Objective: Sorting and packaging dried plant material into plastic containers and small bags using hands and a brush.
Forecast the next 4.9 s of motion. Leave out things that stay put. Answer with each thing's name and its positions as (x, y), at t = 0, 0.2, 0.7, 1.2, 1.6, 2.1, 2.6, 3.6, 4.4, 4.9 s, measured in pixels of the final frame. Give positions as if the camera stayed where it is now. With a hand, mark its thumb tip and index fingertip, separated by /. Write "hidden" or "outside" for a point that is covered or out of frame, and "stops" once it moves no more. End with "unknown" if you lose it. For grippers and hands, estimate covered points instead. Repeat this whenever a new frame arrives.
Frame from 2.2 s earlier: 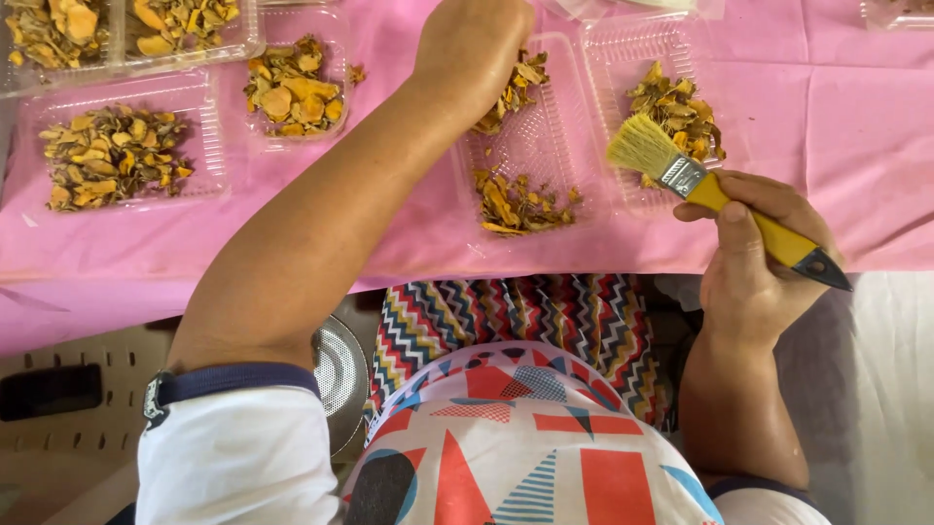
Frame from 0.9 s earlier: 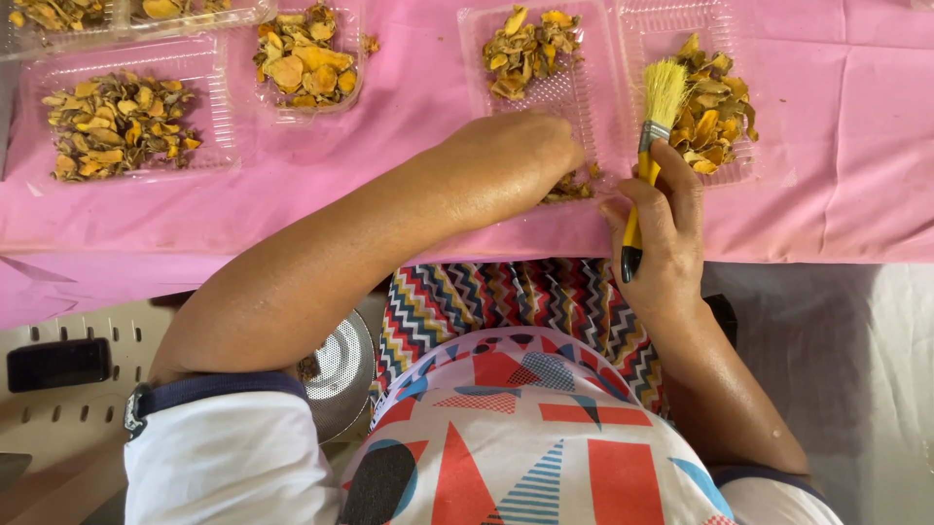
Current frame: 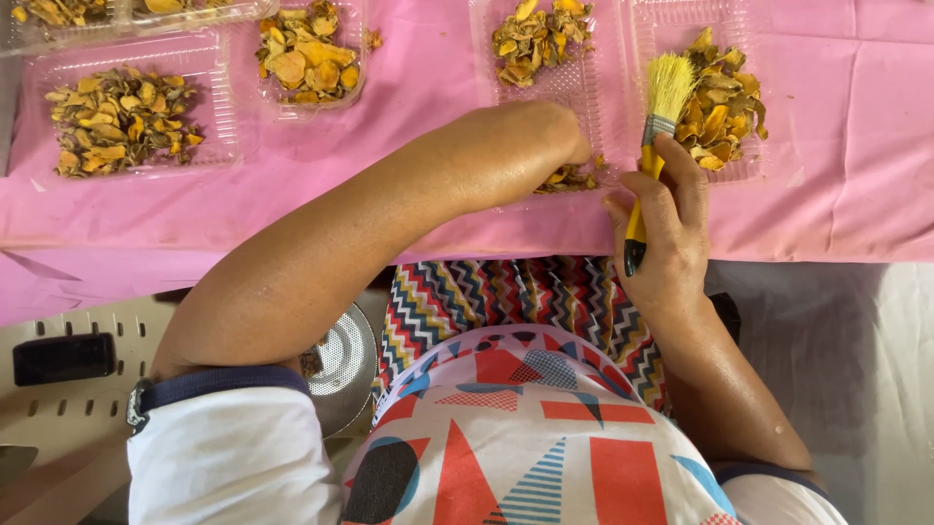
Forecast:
yellow paintbrush: (652, 162) (654, 162) (652, 163) (651, 163) (700, 170) (662, 193) (717, 161) (700, 164) (695, 153) (744, 165)
pinch of dried yellow slices: hidden hidden hidden hidden (575, 121) (569, 104) (560, 109) (561, 98) (558, 79) hidden
left hand: (543, 181)/(540, 174) (536, 180)/(546, 155) (521, 166)/(533, 161) (516, 142)/(526, 166) (529, 120)/(537, 125) (567, 120)/(581, 112) (563, 116)/(572, 114) (562, 100)/(551, 95) (561, 99)/(574, 84) unknown
right hand: (617, 193)/(624, 180) (608, 193)/(626, 177) (617, 194)/(622, 174) (615, 195)/(621, 175) (679, 196)/(683, 175) (668, 202)/(662, 193) (715, 164)/(708, 142) (696, 162)/(692, 151) (702, 166)/(695, 140) (752, 164)/(750, 146)

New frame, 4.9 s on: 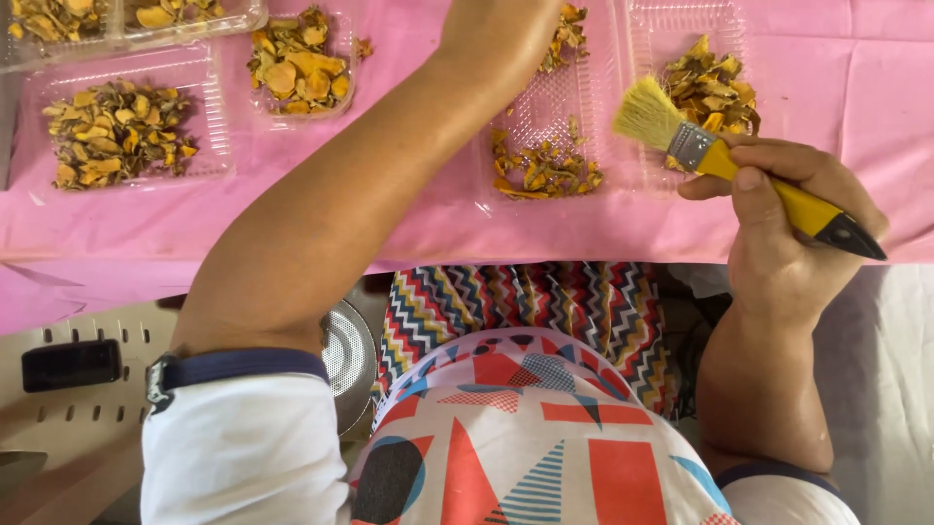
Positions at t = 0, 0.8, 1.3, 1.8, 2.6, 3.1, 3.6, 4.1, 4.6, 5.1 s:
yellow paintbrush: (737, 168) (764, 176) (708, 172) (702, 169) (716, 206) (666, 204) (686, 205) (673, 179) (756, 190) (737, 196)
pinch of dried yellow slices: hidden hidden hidden hidden (573, 121) (576, 107) (576, 108) (585, 96) hidden hidden
right hand: (744, 166)/(743, 148) (774, 173)/(771, 156) (711, 175)/(705, 168) (707, 175)/(700, 169) (730, 222)/(723, 197) (661, 208)/(655, 200) (688, 209)/(679, 198) (676, 186)/(669, 172) (767, 191)/(755, 182) (742, 194)/(736, 186)

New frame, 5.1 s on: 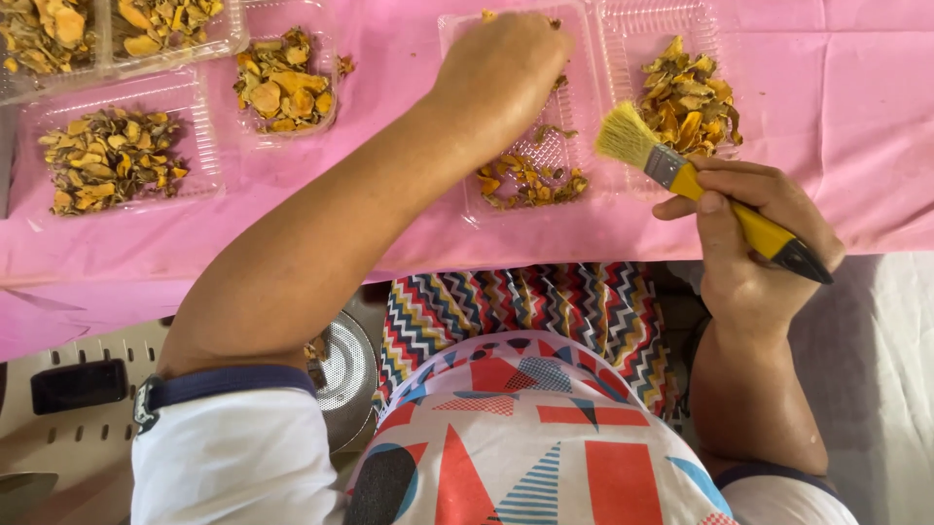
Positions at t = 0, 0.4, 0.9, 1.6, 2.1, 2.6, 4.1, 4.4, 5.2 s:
yellow paintbrush: (705, 190) (678, 182) (672, 181) (662, 184) (592, 183) (600, 183) (596, 181) (597, 184) (661, 218)
left hand: (489, 71)/(517, 89) (503, 149)/(519, 164) (544, 183)/(553, 193) (481, 175)/(572, 174) (497, 193)/(514, 205) (479, 173)/(542, 199) (481, 164)/(500, 185) (503, 160)/(510, 181) (522, 135)/(531, 114)
right hand: (709, 188)/(704, 180) (684, 184)/(674, 177) (676, 183)/(671, 176) (664, 183)/(659, 179) (572, 218)/(570, 201) (589, 217)/(575, 192) (580, 217)/(573, 191) (576, 218)/(575, 202) (669, 241)/(662, 198)

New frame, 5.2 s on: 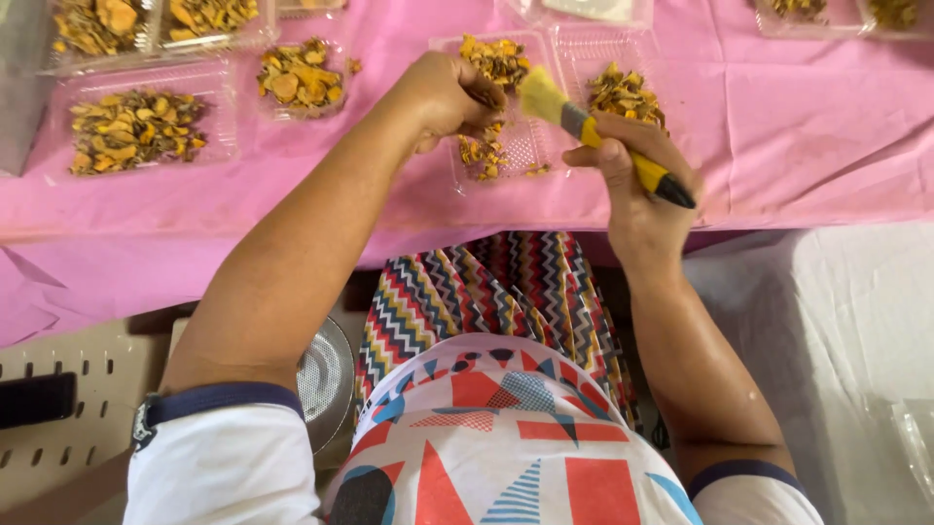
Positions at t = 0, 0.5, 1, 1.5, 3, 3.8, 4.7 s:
yellow paintbrush: (600, 136) (564, 156) (610, 146) (618, 152) (565, 156) stops
pinch of dried yellow slices: (490, 108) (481, 119) (472, 72) hidden hidden hidden hidden
left hand: (497, 123)/(504, 106) (495, 130)/(499, 115) (483, 87)/(487, 69) (511, 80)/(489, 71) (481, 178)/(482, 196) (487, 168)/(512, 189) (454, 164)/(488, 190)
right hand: (606, 148)/(599, 124) (561, 149)/(555, 144) (614, 142)/(607, 137) (617, 152)/(612, 147) (548, 179)/(552, 168) stops

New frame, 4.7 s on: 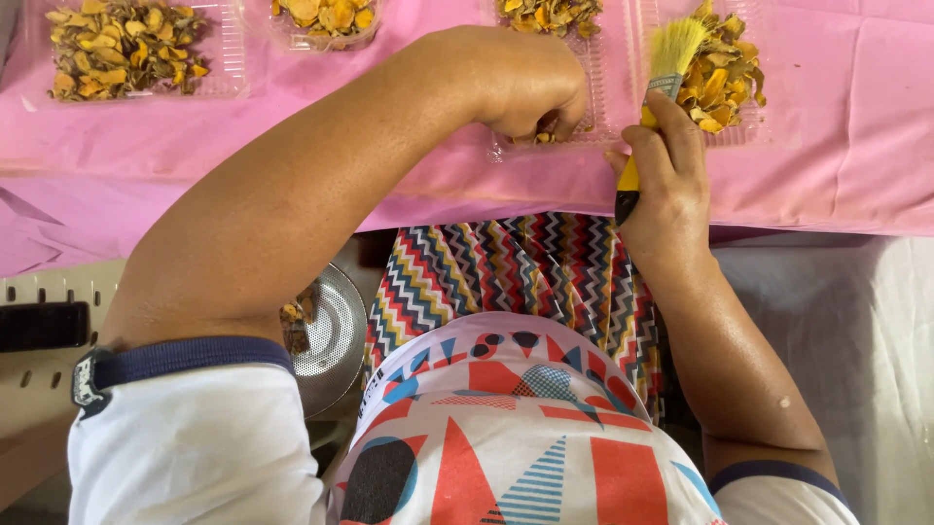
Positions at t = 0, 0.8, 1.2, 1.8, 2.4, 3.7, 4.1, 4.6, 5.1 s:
yellow paintbrush: (651, 120) (732, 99) (720, 107) (726, 98) (741, 47) (729, 81) (706, 77) (699, 86) (685, 94)
pinch of dried yellow slices: hidden (591, 64) (583, 45) (575, 43) outside hidden hidden hidden hidden
left hand: (507, 112)/(544, 150) (588, 85)/(596, 60) (584, 56)/(586, 40) (580, 44)/(581, 27) outside (554, 83)/(555, 90) (574, 103)/(613, 94) (609, 131)/(605, 132) (500, 106)/(529, 143)
right hand: (616, 144)/(629, 134) (759, 113)/(738, 86) (769, 103)/(731, 100) (775, 85)/(738, 95) (776, 17)/(746, 39) (751, 63)/(729, 72) (718, 66)/(713, 71) (711, 75)/(704, 80) (693, 86)/(673, 99)

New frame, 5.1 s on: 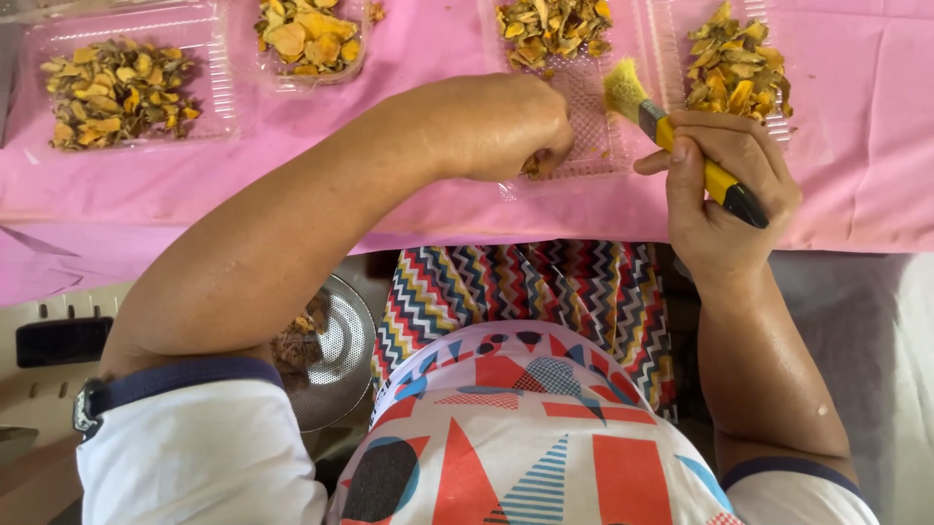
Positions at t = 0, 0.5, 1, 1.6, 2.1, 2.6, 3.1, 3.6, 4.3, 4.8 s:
yellow paintbrush: (680, 141) (672, 143) (669, 144) (774, 135) (712, 150) (726, 145) (811, 159) (781, 115) outside outside
open clear clamshell container with dried slices: (641, 70) (641, 70) (641, 70) (641, 70) (641, 70) (641, 70) (638, 68) (629, 93) (568, 98) (592, 38)
pinch of dried yellow slices: hidden hidden hidden (574, 98) outside outside hidden hidden hidden hidden
left hand: (491, 146)/(522, 182) (548, 153)/(552, 171) (576, 150)/(563, 180) (570, 113)/(592, 91) outside outside (494, 1)/outside (450, 109)/(479, 92) (599, 266)/(607, 255) (690, 170)/(698, 190)
right hand: (689, 135)/(668, 146) (680, 134)/(661, 149) (673, 139)/(656, 153) (840, 148)/(814, 126) (743, 147)/(727, 142) (758, 139)/(739, 140) (784, 162)/(782, 165) (737, 149)/(739, 123) (697, 23)/(650, 6) outside

